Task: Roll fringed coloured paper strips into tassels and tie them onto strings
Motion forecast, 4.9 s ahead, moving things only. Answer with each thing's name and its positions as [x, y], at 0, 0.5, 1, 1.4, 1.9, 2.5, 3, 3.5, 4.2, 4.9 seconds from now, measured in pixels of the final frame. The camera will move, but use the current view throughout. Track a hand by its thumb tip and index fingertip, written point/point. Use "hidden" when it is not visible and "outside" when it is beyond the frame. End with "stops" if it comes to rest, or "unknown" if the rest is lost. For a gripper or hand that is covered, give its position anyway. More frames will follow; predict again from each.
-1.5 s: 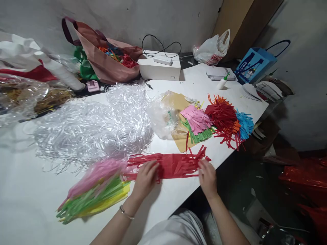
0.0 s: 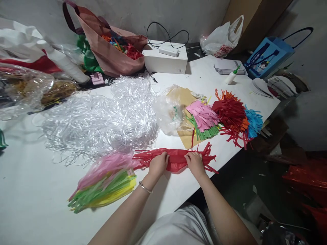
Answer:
left hand: [168, 156]/[167, 158] [170, 152]/[170, 153] [170, 153]/[170, 155] [170, 150]/[168, 152] [169, 150]/[168, 152] [176, 159]/[179, 157] [165, 164]/[171, 158] [172, 162]/[176, 160] [171, 152]/[168, 156] [173, 158]/[175, 159]
right hand: [186, 154]/[186, 159] [187, 152]/[187, 155] [190, 158]/[188, 161] [188, 153]/[188, 156] [183, 171]/[183, 175] [182, 160]/[179, 159] [181, 162]/[179, 159] [183, 161]/[182, 158] [187, 154]/[188, 154] [178, 159]/[178, 159]

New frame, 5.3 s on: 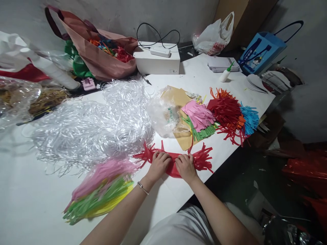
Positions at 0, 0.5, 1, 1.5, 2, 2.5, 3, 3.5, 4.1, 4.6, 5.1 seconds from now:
red fringed paper strip: [173, 164] [174, 164] [175, 164] [173, 165] [171, 165] [175, 165] [175, 164] [173, 163] [176, 162] [178, 161] [204, 177]
red fringed paper strip: hidden hidden hidden hidden hidden hidden hidden hidden [188, 132] [235, 132] [190, 131]
left hand: [169, 162]/[172, 161] [166, 162]/[167, 164] [166, 158]/[165, 160] [167, 162]/[172, 161] [168, 161]/[170, 161] [167, 159]/[169, 160] [169, 160]/[171, 163] [171, 161]/[173, 162] [172, 168]/[169, 153] [170, 163]/[172, 158] [203, 166]/[201, 162]
right hand: [177, 161]/[176, 162] [183, 160]/[181, 160] [184, 154]/[184, 156] [174, 160]/[174, 162] [173, 160]/[173, 160] [183, 157]/[182, 158] [182, 156]/[179, 158] [177, 156]/[175, 159] [209, 133]/[206, 134] [252, 129]/[249, 127] [206, 164]/[202, 167]

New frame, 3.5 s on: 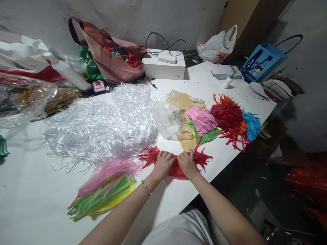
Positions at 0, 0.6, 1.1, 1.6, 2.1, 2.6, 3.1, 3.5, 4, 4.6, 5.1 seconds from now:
red fringed paper strip: [176, 165] [178, 164] [181, 163] [207, 179] [209, 166] [206, 163] [205, 158] [204, 154] [203, 149] [195, 140] [195, 128]
red fringed paper strip: hidden [191, 135] [237, 137] [195, 135] stops
left hand: [174, 163]/[175, 164] [174, 170]/[172, 155] [172, 165]/[174, 160] [206, 167]/[204, 164] [205, 158]/[204, 162] [205, 150]/[204, 156] [205, 152]/[204, 156] [200, 153]/[198, 153] [192, 141]/[193, 144] [166, 121]/[167, 121] [177, 117]/[176, 119]
right hand: [180, 159]/[178, 161] [211, 137]/[209, 138] [254, 134]/[251, 133] [209, 166]/[205, 169] [207, 153]/[204, 156] [210, 146]/[205, 147] [210, 148]/[204, 150] [204, 150]/[198, 149] [200, 143]/[201, 150] [194, 137]/[194, 144] [194, 125]/[190, 128]

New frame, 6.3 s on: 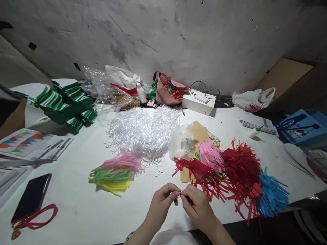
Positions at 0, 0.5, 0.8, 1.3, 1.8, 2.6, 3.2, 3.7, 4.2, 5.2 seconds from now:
red fringed paper strip: [181, 195] [177, 204] [175, 207] [176, 209] [176, 207] [160, 205] [117, 170] [118, 166] stops
red fringed paper strip: [200, 170] [200, 170] [200, 170] [200, 170] [200, 170] [200, 170] [200, 170] [195, 168] [193, 181] [172, 207]
left hand: [180, 192]/[180, 195] [173, 205]/[174, 210] [170, 209]/[171, 214] [170, 212]/[171, 216] [168, 210]/[169, 212] [137, 211]/[141, 211] [81, 176]/[83, 177] unknown
right hand: [183, 196]/[182, 204] [177, 208]/[177, 218] [175, 212]/[172, 219] [173, 215]/[171, 222] [174, 210]/[172, 217] [152, 210]/[152, 212] [145, 215]/[148, 204] [201, 171]/[202, 165] [192, 193]/[187, 188] [165, 228]/[163, 219]

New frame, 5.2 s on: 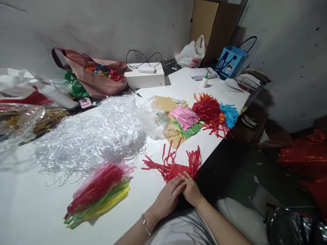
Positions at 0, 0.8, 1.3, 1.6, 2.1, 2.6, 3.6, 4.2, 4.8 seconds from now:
red fringed paper strip: [177, 171] [183, 173] [180, 172] [182, 173] [183, 173] [181, 170] [181, 171] [181, 170] [179, 170]
left hand: [175, 193]/[184, 184] [173, 176]/[176, 177] [174, 172]/[175, 174] [175, 165]/[174, 170] [175, 164]/[174, 168] [177, 175]/[181, 174] [173, 170]/[176, 171] [176, 164]/[174, 168] [174, 163]/[174, 163]
right hand: [180, 184]/[175, 181] [213, 177]/[214, 178] [188, 174]/[187, 179] [190, 168]/[190, 173] [193, 168]/[193, 169] [182, 177]/[181, 178] [187, 177]/[188, 174] [190, 171]/[191, 174] [183, 172]/[182, 175]

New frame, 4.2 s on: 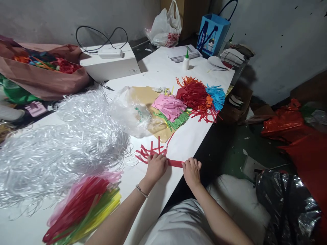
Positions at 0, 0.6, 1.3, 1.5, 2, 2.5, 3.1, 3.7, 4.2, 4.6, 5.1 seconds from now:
red fringed paper strip: [175, 163] [172, 163] [174, 165] [174, 164] [174, 165] [170, 164] [169, 165] [172, 164] [173, 164] [173, 163] [167, 168]
left hand: [167, 160]/[166, 164] [164, 159]/[165, 159] [165, 168]/[169, 167] [165, 166]/[165, 166] [164, 163]/[164, 164] [168, 167]/[171, 166] [164, 165]/[168, 165] [163, 165]/[166, 166] [164, 163]/[165, 164] [168, 165]/[172, 166] [167, 169]/[170, 172]
right hand: [183, 163]/[184, 165] [176, 166]/[175, 169] [182, 166]/[181, 167] [184, 163]/[184, 165] [182, 163]/[180, 164] [171, 167]/[172, 167] [169, 167]/[171, 166] [180, 164]/[179, 166] [182, 160]/[183, 163] [177, 165]/[176, 167] [172, 169]/[167, 170]

